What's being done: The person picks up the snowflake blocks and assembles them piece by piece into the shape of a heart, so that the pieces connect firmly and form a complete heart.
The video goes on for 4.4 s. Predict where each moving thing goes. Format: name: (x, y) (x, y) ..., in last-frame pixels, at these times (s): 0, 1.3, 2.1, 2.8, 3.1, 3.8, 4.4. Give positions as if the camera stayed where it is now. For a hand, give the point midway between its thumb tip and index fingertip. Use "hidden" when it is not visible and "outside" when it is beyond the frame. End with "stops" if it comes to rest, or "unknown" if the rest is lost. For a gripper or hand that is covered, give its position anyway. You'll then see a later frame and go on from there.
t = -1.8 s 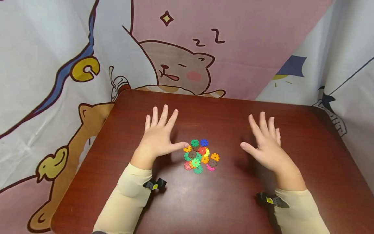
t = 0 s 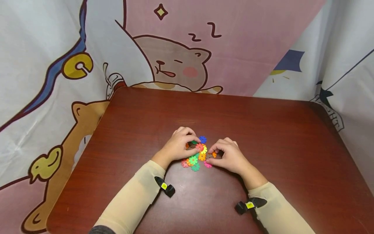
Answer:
brown snowflake block: (209, 157) (210, 146) (210, 146) (209, 148) (209, 148) (209, 150) (209, 147)
right hand: (212, 159) (217, 148) (216, 147) (214, 150) (214, 151) (213, 153) (214, 148)

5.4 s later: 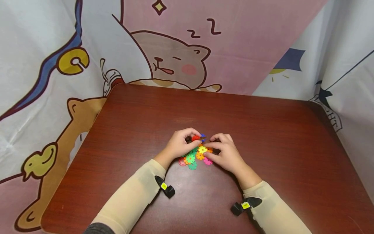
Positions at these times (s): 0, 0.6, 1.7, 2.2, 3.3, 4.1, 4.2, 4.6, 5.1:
yellow snowflake block: (202, 150) (205, 149) (211, 138) (209, 139) (209, 139) (209, 139) (209, 139) (209, 140) (208, 144)
orange snowflake block: (209, 150) (209, 150) (209, 150) (209, 150) (209, 150) (212, 146) (212, 146) (212, 145) (214, 138)
right hand: (208, 151) (211, 149) (220, 138) (218, 140) (215, 144) (215, 147) (214, 147) (215, 147) (219, 138)

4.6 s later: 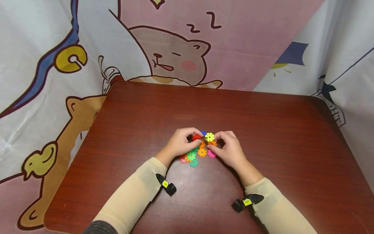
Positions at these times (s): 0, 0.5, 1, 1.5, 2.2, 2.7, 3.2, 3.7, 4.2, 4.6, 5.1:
red snowflake block: (197, 137) (196, 138) (196, 135) (196, 134) (198, 136) (198, 136) (198, 137) (203, 127) (205, 128) (202, 124) (201, 124)
brown snowflake block: (204, 138) (203, 140) (201, 139) (202, 138) (204, 139) (203, 139) (204, 140) (204, 133) (204, 134) (202, 131) (201, 130)
yellow snowflake block: (210, 137) (209, 141) (207, 143) (208, 141) (209, 141) (209, 142) (209, 142) (206, 139) (203, 140) (202, 137) (202, 136)
orange snowflake block: (213, 143) (214, 136) (213, 138) (211, 136) (212, 136) (212, 137) (212, 138) (213, 139) (210, 142) (209, 138) (208, 137)
right hand: (216, 144) (220, 135) (219, 137) (213, 142) (214, 139) (213, 141) (213, 141) (216, 140) (213, 142) (211, 151) (210, 151)

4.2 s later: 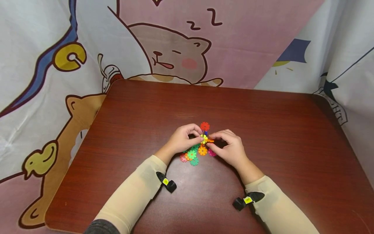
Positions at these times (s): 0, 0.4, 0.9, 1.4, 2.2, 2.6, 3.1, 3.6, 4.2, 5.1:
orange snowflake block: (202, 151) (202, 151) (205, 148) (208, 150) (210, 146) (214, 138) (216, 136) (214, 136) stops
right hand: (213, 141) (212, 150) (211, 150) (213, 152) (214, 148) (220, 138) (221, 135) (220, 136) (217, 138) (215, 138)

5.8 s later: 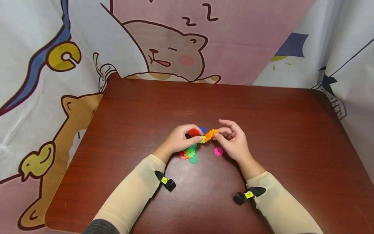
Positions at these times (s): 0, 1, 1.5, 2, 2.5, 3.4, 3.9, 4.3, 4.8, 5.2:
red snowflake block: (193, 133) (189, 147) (186, 147) (188, 147) (189, 147) (189, 148) (189, 149) (188, 148) hidden hidden
brown snowflake block: (196, 137) (196, 147) (192, 147) (194, 147) (195, 147) (195, 148) (195, 149) (194, 148) hidden hidden
yellow snowflake block: (203, 140) (202, 146) (198, 147) (200, 146) (200, 146) (201, 148) (201, 149) (199, 148) (197, 145) (197, 143)
orange snowflake block: (208, 136) (202, 139) (199, 140) (201, 140) (202, 140) (202, 141) (202, 142) (201, 142) (198, 139) (199, 138)
orange snowflake block: (213, 133) (203, 134) (200, 135) (202, 135) (203, 134) (203, 135) (203, 137) (203, 136) (200, 133) (200, 132)
pink snowflake block: (218, 151) (218, 151) (218, 151) (215, 145) (214, 137) (211, 138) (210, 139) (209, 139) (206, 136) (206, 134)
right hand: (221, 130) (214, 142) (220, 150) (220, 145) (218, 139) (215, 140) (214, 142) (212, 140) (207, 145) (210, 145)

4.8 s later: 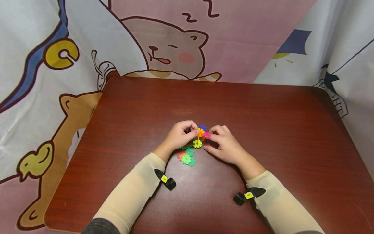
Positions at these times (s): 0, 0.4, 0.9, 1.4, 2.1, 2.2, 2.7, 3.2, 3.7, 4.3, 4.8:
green snowflake block: hidden (205, 141) (205, 140) (206, 139) (215, 132) (215, 132) (213, 132) (213, 132) (212, 135) (211, 134) (210, 134)
left hand: (202, 133) (202, 131) (203, 132) (203, 133) (201, 131) (201, 130) (201, 131) (201, 135) (201, 137) (202, 135) (209, 138)
right hand: (208, 144) (210, 144) (209, 143) (212, 140) (219, 133) (219, 133) (216, 132) stops

